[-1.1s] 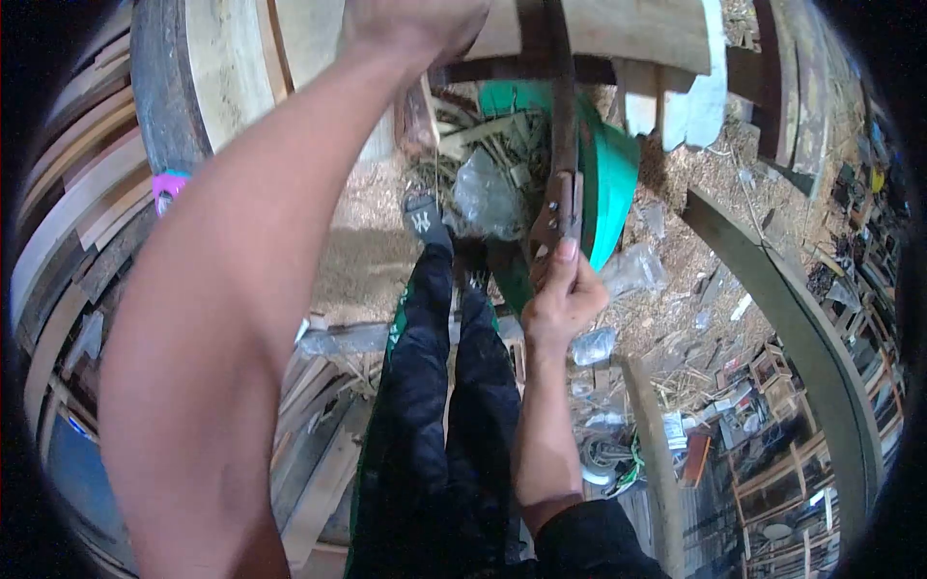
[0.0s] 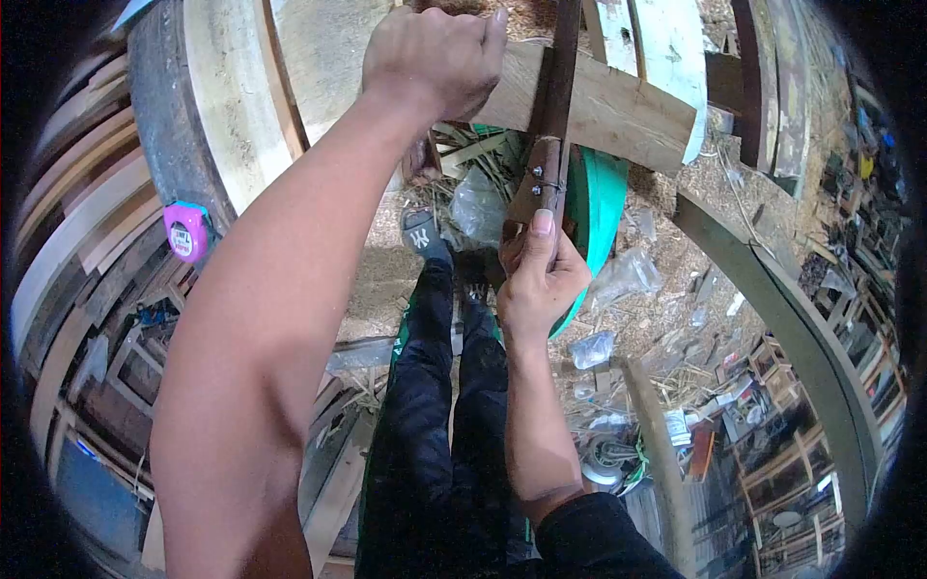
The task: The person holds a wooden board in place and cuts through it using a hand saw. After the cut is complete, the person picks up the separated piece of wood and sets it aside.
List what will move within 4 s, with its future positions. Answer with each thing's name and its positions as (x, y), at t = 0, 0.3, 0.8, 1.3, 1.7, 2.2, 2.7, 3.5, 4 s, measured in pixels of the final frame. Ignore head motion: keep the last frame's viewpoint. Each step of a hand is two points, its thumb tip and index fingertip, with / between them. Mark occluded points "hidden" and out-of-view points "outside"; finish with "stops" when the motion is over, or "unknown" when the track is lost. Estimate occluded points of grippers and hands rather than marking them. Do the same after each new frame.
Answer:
hand saw with brown handle: (550, 133) (570, 135) (600, 158) outside outside outside outside outside (677, 24)
left hand: (505, 13)/(469, 63) (499, 17)/(472, 53) (499, 18)/(473, 50) (502, 19)/(471, 53) (499, 21)/(473, 52) (497, 24)/(473, 51) (500, 27)/(473, 52) (504, 21)/(476, 45) (491, 126)/(507, 28)
right hand: (536, 213)/(515, 251) (578, 237)/(555, 260) (598, 292)/(575, 294) (666, 37)/(689, 55) (648, 35)/(671, 47) (644, 37)/(662, 54) (644, 37)/(665, 54) (644, 37)/(664, 54) (650, 36)/(674, 52)

